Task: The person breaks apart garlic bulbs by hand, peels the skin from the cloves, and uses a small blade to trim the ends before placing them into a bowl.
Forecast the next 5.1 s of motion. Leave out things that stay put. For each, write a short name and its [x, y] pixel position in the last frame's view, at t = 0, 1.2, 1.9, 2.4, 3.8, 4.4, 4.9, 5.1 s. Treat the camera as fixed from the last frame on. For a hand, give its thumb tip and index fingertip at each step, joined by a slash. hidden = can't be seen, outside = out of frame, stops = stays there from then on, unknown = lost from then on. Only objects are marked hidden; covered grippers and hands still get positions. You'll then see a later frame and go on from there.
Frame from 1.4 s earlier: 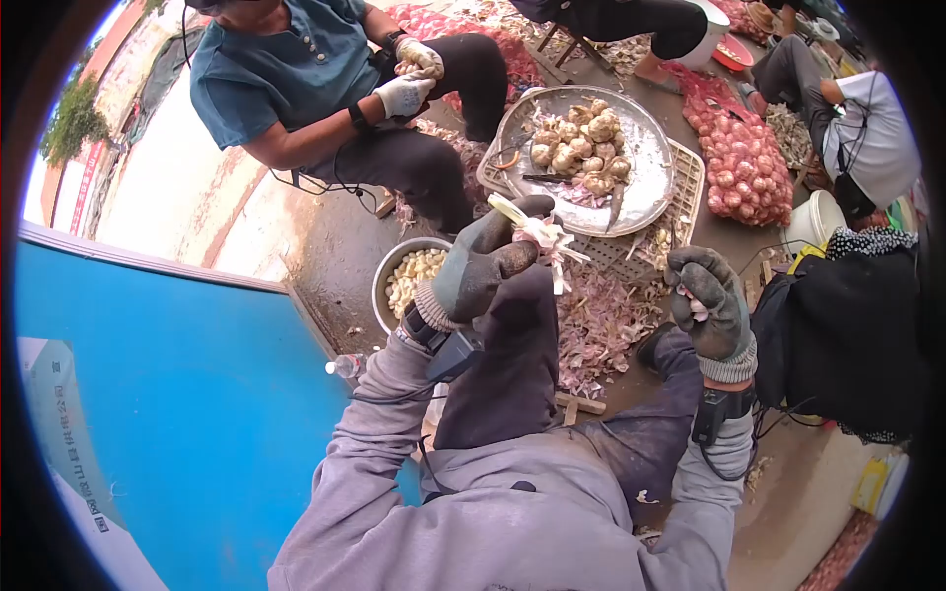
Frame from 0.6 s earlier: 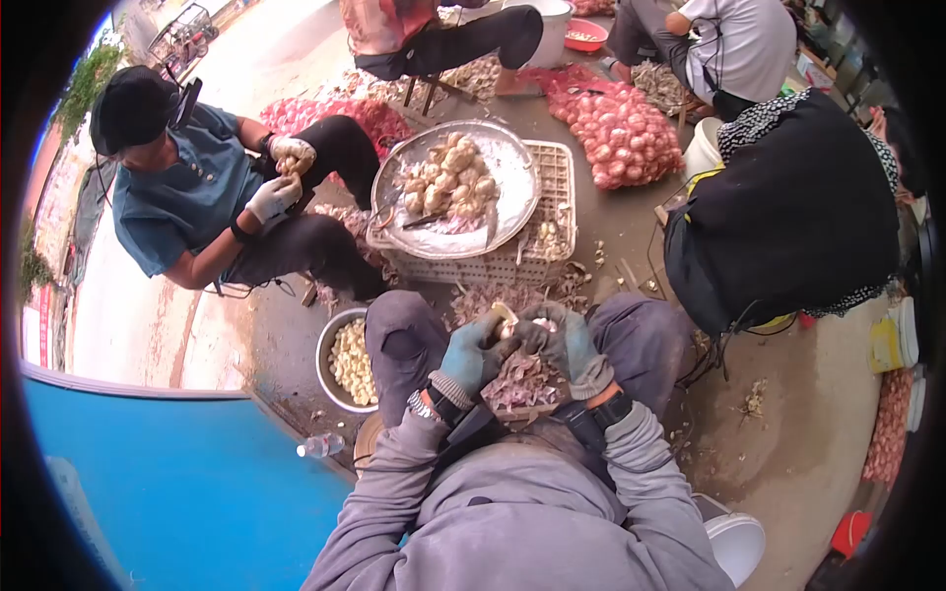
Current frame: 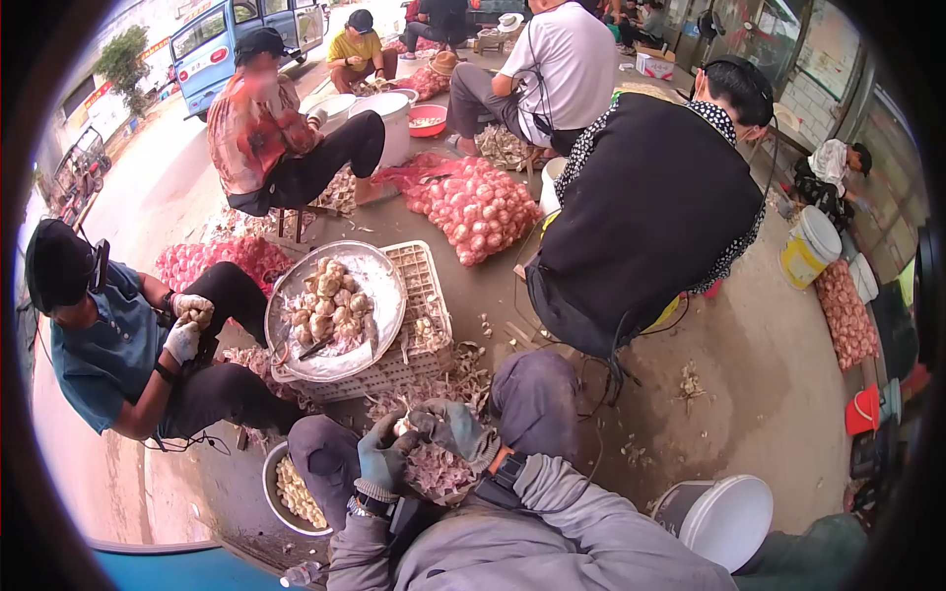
garlic bulb broken into cloves: [404, 427] [405, 425] [403, 424] [406, 423] [424, 431] [430, 445] [421, 424] [418, 424]
left hand: [413, 435]/[404, 415] [411, 430]/[409, 415] [403, 427]/[402, 410] [407, 428]/[400, 408] [422, 434]/[417, 418] [420, 443]/[420, 422] [421, 429]/[426, 421] [415, 427]/[418, 419]
right hand: [414, 419]/[410, 420] [428, 411]/[417, 414] [437, 416]/[426, 422] [440, 410]/[428, 421] [427, 429]/[427, 420] [434, 436]/[427, 429] [433, 426]/[429, 417] [432, 424]/[424, 415]

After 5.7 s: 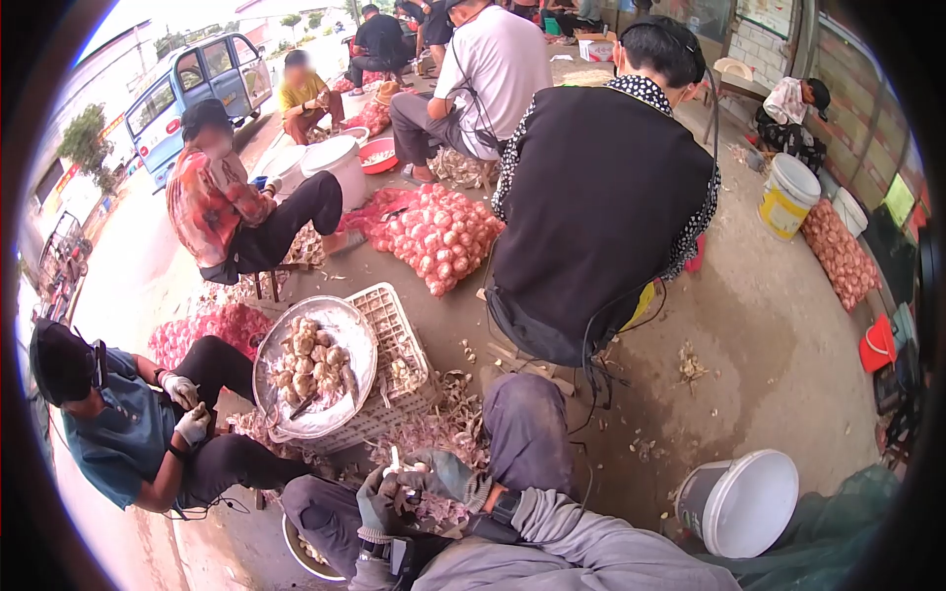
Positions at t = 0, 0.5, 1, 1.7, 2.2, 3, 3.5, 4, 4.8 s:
left hand: [389, 473]/[398, 472] [382, 472]/[383, 458] [385, 478]/[381, 457] [398, 482]/[387, 460] [403, 488]/[390, 465] [403, 480]/[393, 458] [386, 485]/[386, 466] stops
right hand: [403, 475]/[396, 465] [415, 458]/[404, 466] [402, 466]/[396, 461] [402, 473]/[396, 474] [416, 458]/[400, 473] [418, 451]/[409, 457] [415, 467]/[401, 470] [412, 461]/[394, 470] [403, 483]/[396, 475]

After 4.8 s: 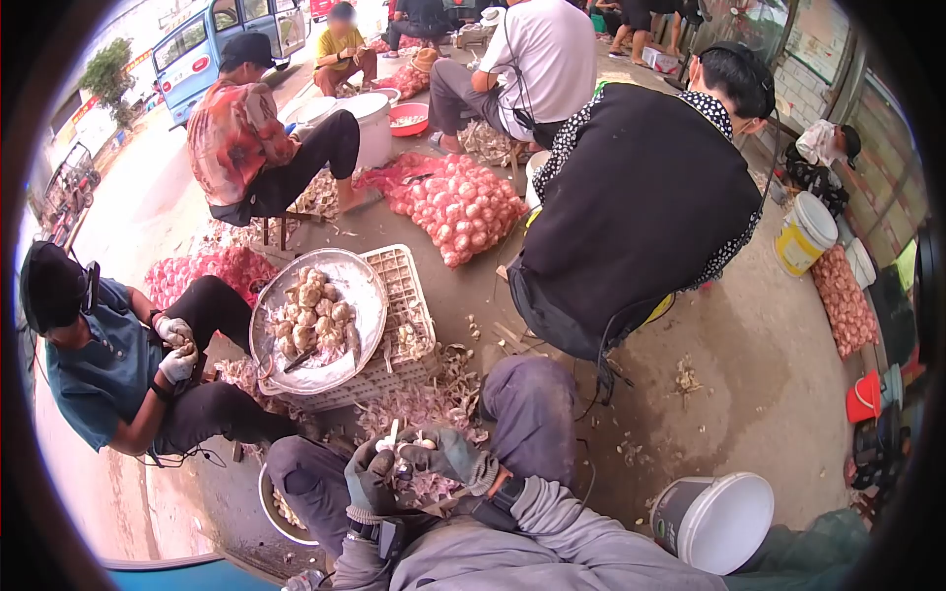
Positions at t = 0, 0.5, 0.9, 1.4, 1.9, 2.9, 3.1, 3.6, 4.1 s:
garlic bulb broken into cloves: [389, 443] [397, 444] [395, 445] [393, 446] [404, 458] [404, 459] [400, 454] [400, 445] [393, 448]
left hand: [389, 451]/[394, 438] [392, 455]/[394, 442] [390, 455]/[395, 440] [391, 456]/[390, 436] [403, 465]/[399, 441] [401, 469]/[398, 444] [398, 463]/[403, 446] [399, 456]/[408, 442] [392, 457]/[399, 441]
right hand: [404, 454]/[397, 445] [406, 454]/[404, 442] [422, 429]/[415, 438] [421, 431]/[406, 437] [421, 433]/[407, 445] [423, 456]/[409, 458] [417, 453]/[407, 455] [407, 455]/[399, 445] [426, 439]/[407, 436]

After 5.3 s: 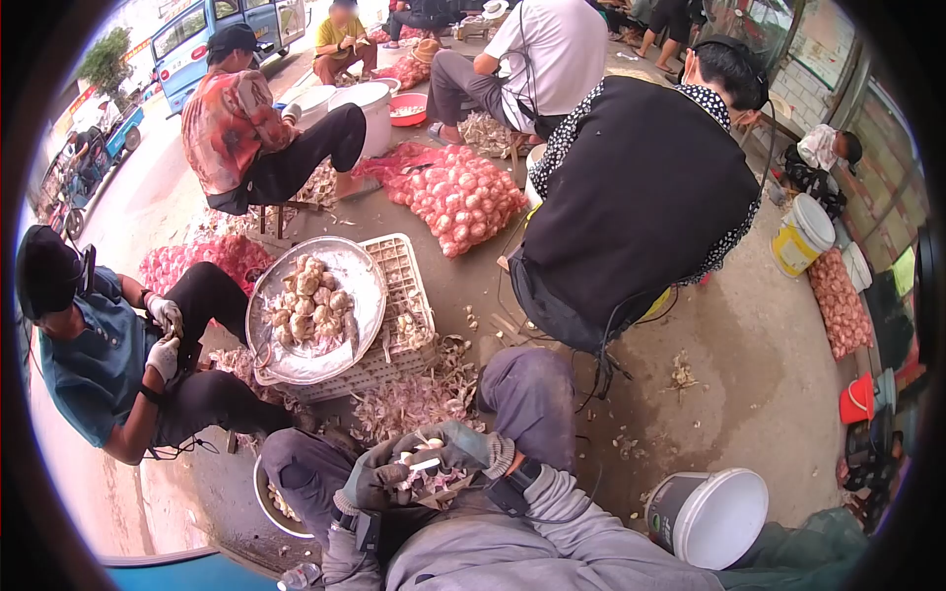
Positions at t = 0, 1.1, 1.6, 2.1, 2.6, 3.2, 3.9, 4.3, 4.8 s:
garlic bulb broken into cloves: [412, 460] [424, 434] [421, 436] [426, 432] [423, 435] [409, 443] [409, 434] [404, 443] [406, 443]
left hand: [402, 469]/[413, 440] [411, 450]/[415, 441] [412, 451]/[413, 446] [413, 453]/[416, 448] [410, 456]/[411, 451] [401, 453]/[402, 448] [405, 444]/[396, 421] stops
right hand: [415, 462]/[403, 455] [407, 442]/[407, 427] [405, 444]/[407, 439] [426, 418]/[412, 430] [408, 437]/[413, 431] [422, 421]/[409, 429] [413, 417]/[408, 439] [415, 443]/[407, 444] [409, 427]/[409, 440]

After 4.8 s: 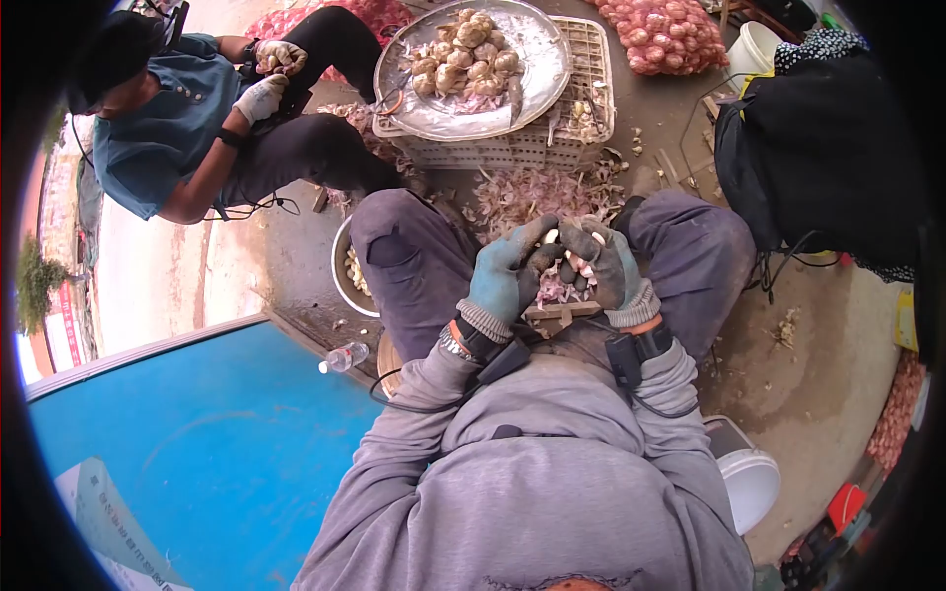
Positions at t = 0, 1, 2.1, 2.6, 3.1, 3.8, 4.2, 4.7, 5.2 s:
garlic bulb broken into cloves: [562, 248] [548, 238] [525, 245] [504, 238] [512, 239] [476, 158] [469, 123] [484, 126] [488, 111]
left hand: [551, 255]/[553, 222] [555, 223]/[565, 207] [517, 218]/[536, 201] [505, 221]/[523, 195] [499, 217]/[524, 194] [449, 132]/[481, 115] [446, 105]/[473, 88] [457, 108]/[487, 93] [468, 87]/[493, 79]
right hand: [578, 230]/[564, 246] [567, 216]/[552, 188] [598, 176]/[557, 144] [531, 246]/[521, 212] [539, 245]/[527, 214] [535, 73]/[532, 51] [476, 139]/[475, 113] [491, 144]/[494, 121] [514, 147]/[509, 130]

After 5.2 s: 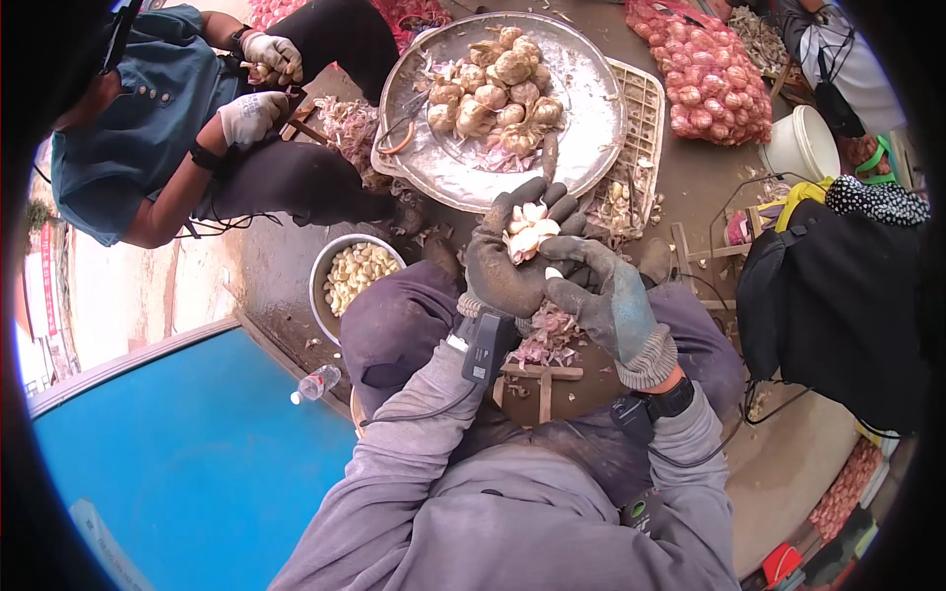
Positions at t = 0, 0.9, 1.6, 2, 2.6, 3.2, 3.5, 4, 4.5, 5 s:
garlic bulb broken into cloves: [529, 232] [539, 259] [559, 248] [542, 236] [540, 238] [558, 259] [576, 256] [564, 303] [517, 405] [537, 438]
small dark knife: [633, 199] [633, 199] [633, 199] [633, 199] [633, 199] [640, 226] [644, 245] [653, 290] [616, 404] [621, 427]
left hand: [510, 190]/[544, 185] [538, 221]/[560, 212] [584, 250]/[589, 226] [557, 236]/[562, 223] [551, 239]/[558, 232] [565, 260]/[569, 247] [577, 257]/[580, 249] [574, 309]/[577, 293] [537, 413]/[539, 393] [556, 447]/[559, 427]
right hand: [550, 287]/[547, 255] [612, 215]/[588, 219] [606, 222]/[591, 224] [604, 203]/[595, 204] [635, 207]/[645, 201] [636, 216]/[650, 208] [633, 209]/[635, 207] [666, 287]/[644, 277] [606, 423]/[589, 386] [607, 434]/[597, 409]

